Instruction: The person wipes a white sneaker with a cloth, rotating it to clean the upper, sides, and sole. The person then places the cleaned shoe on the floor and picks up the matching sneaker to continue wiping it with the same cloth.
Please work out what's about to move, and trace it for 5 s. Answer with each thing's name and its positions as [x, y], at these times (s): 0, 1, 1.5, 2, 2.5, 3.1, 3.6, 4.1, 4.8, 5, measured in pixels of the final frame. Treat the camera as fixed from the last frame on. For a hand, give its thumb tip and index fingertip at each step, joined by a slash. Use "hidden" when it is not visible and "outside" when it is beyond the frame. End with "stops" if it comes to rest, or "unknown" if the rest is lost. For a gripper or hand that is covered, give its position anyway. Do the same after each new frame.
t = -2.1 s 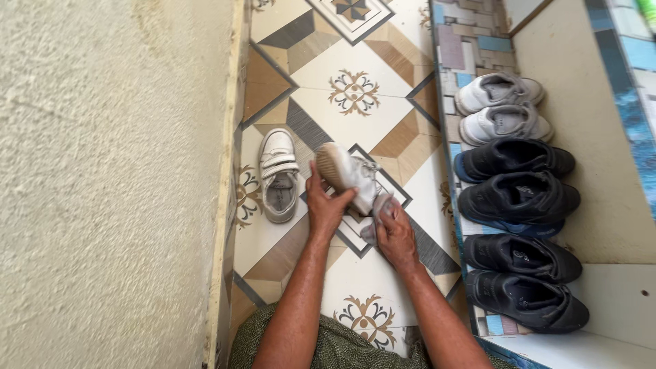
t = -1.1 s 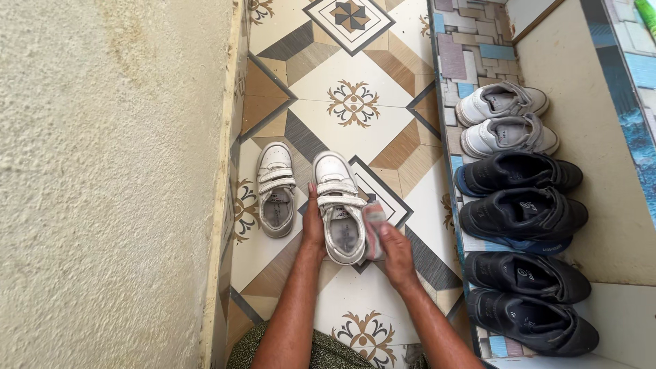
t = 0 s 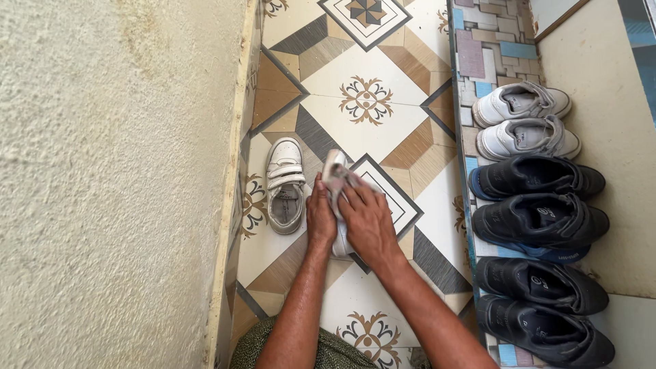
white velcro sneaker: [339, 200] [346, 201] [353, 201] [371, 210] [371, 208] [355, 201] [363, 201] [358, 208] [365, 230] [362, 221]
grey and pink striped cloth: [348, 181] [378, 190] [388, 219] [414, 236] [411, 232] [365, 237] [385, 196] [386, 230] [389, 167] [385, 188]
left hand: [320, 183]/[321, 175] [314, 182]/[342, 186] [318, 181]/[350, 174] [380, 230]/[348, 193] [379, 222]/[345, 191] [380, 220]/[339, 188] [369, 222]/[351, 185] [366, 226]/[332, 181] [340, 201]/[375, 208] [333, 191]/[357, 190]
right hand: [355, 213]/[342, 197] [373, 204]/[369, 187] [365, 263]/[384, 204] [408, 227]/[421, 221] [411, 234]/[429, 206] [340, 249]/[354, 224] [365, 207]/[375, 184] [373, 245]/[378, 224] [411, 182]/[377, 177] [401, 209]/[377, 192]

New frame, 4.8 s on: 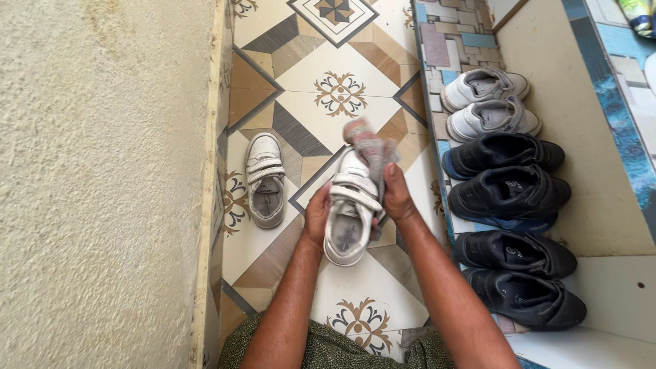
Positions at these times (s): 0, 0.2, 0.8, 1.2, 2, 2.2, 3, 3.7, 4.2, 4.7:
white velcro sneaker: [352, 207] [347, 202] [332, 178] [368, 182] [380, 198] [377, 200] [335, 171] [347, 124] stops
white velcro sneaker: [265, 178] [265, 178] [265, 178] [265, 178] [265, 178] [265, 178] [265, 178] [265, 162] [325, 166] [335, 190]
grey and pink striped cloth: [371, 149] [369, 170] [382, 226] [385, 218] [397, 187] [387, 190] [440, 194] [414, 187] [360, 204] [367, 171]
left hand: [326, 184]/[360, 188] [319, 177]/[343, 176] [318, 181]/[329, 169] [364, 209]/[332, 174] [372, 217]/[359, 178] [368, 214]/[351, 173] [340, 188]/[292, 176] [291, 189]/[241, 176] [336, 193]/[303, 171] [311, 175]/[341, 171]
right hand: [393, 161]/[361, 160] [385, 189]/[362, 176] [349, 230]/[357, 221] [379, 214]/[378, 211] [382, 216]/[377, 205] [381, 210]/[381, 197] [447, 199]/[448, 176] [409, 205]/[410, 179] [371, 220]/[361, 189] [361, 186]/[366, 150]

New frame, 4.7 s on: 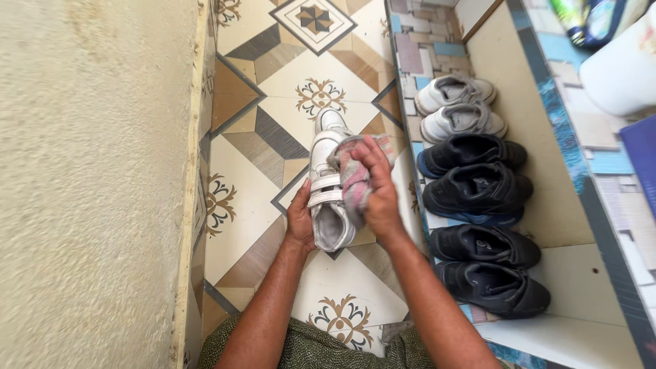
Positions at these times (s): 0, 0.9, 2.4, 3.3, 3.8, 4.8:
white velcro sneaker: [329, 192] [331, 176] [305, 176] [321, 178] [312, 175] [296, 172]
grey and pink striped cloth: [359, 172] [398, 183] [332, 192] [321, 137] [340, 171] [326, 208]
left hand: [306, 178]/[335, 173] [298, 168]/[317, 151] [280, 167]/[308, 157] [283, 161]/[316, 146] [272, 164]/[304, 147] [259, 172]/[277, 155]
right hand: [353, 187]/[358, 152] [421, 181]/[405, 161] [321, 247]/[322, 225] [323, 105]/[331, 71] [346, 161]/[331, 141] [333, 214]/[330, 200]

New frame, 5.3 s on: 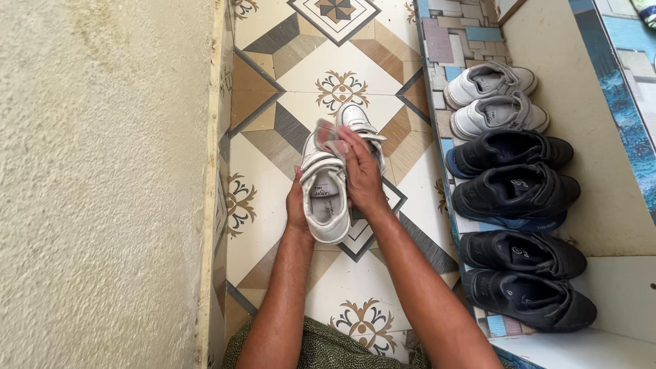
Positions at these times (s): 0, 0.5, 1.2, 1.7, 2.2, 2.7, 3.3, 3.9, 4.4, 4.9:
white velcro sneaker: [325, 187] [315, 181] [323, 183] [311, 175] [355, 216] [332, 188] [336, 204] [335, 190] [331, 179] [352, 175]
grey and pink striped cloth: [328, 139] [353, 228] [339, 153] [353, 230] [380, 176] [347, 223] [332, 159] [334, 154] [373, 205] [392, 197]
left hand: [295, 168]/[326, 160] [281, 168]/[314, 161] [301, 168]/[326, 163] [277, 170]/[318, 164] [339, 180]/[367, 187] [310, 175]/[338, 174] [313, 171]/[340, 170] [303, 172]/[328, 164] [296, 167]/[323, 154] [366, 204]/[334, 161]
right hand: [343, 147]/[338, 133] [356, 219]/[347, 220] [349, 178]/[340, 172] [359, 251]/[356, 224] [382, 194]/[385, 168] [365, 244]/[355, 228] [352, 179]/[336, 160] [346, 165]/[333, 149] [340, 236]/[370, 181] [381, 196]/[385, 190]

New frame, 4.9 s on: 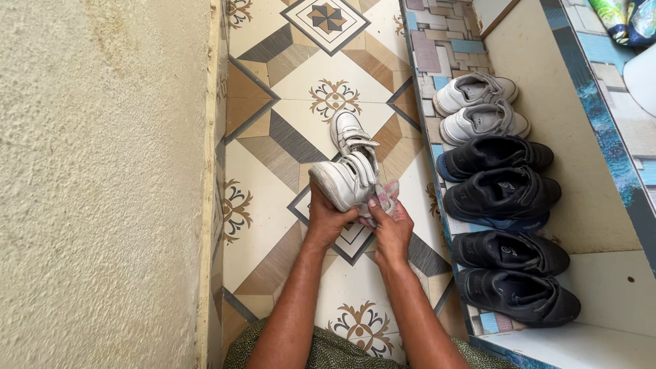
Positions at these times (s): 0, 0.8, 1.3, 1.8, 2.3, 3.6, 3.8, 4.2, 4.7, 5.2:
white velcro sneaker: [343, 181] [330, 178] [342, 209] [320, 179] [318, 198] [307, 186] [314, 203] [311, 187] [307, 187] [322, 188]
grey and pink striped cloth: [381, 202] [350, 204] [329, 164] [309, 179] [301, 163] [362, 188] [293, 156] [346, 217] [320, 172] [348, 142]
left hand: [357, 208]/[325, 168] [356, 207]/[311, 168] [340, 199]/[330, 161] [291, 192]/[313, 173] [299, 185]/[322, 167] [278, 173]/[274, 156] [283, 175]/[291, 155] [269, 178]/[283, 165] [286, 177]/[290, 161] [285, 174]/[308, 169]
right hand: [371, 201]/[374, 195] [355, 211]/[353, 195] [333, 162]/[331, 152] [313, 208]/[306, 198] [302, 160]/[311, 159] [369, 189]/[371, 176] [297, 173]/[292, 159] [347, 231]/[341, 221] [323, 189]/[322, 180] [348, 139]/[350, 118]

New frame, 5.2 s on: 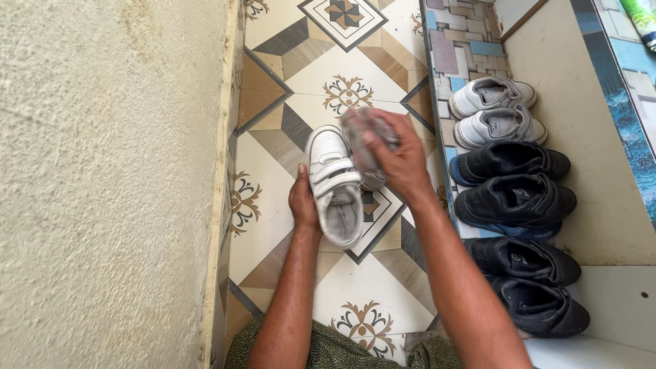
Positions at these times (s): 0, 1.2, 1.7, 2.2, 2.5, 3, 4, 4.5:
grey and pink striped cloth: [367, 138] [371, 206] [339, 169] [378, 200] [317, 151] [381, 225] [355, 184] [375, 202]
left hand: [298, 167]/[321, 164] [296, 165]/[326, 158] [310, 170]/[334, 157] [294, 168]/[306, 151] [305, 176]/[314, 161] [272, 165]/[308, 153] [294, 171]/[331, 162] [329, 173]/[325, 171]
right hand: [368, 136]/[370, 114] [366, 210]/[357, 201] [340, 183]/[335, 160] [384, 207]/[381, 190] [329, 154]/[326, 136] [391, 223]/[388, 213] [354, 206]/[359, 161] [363, 206]/[372, 220]

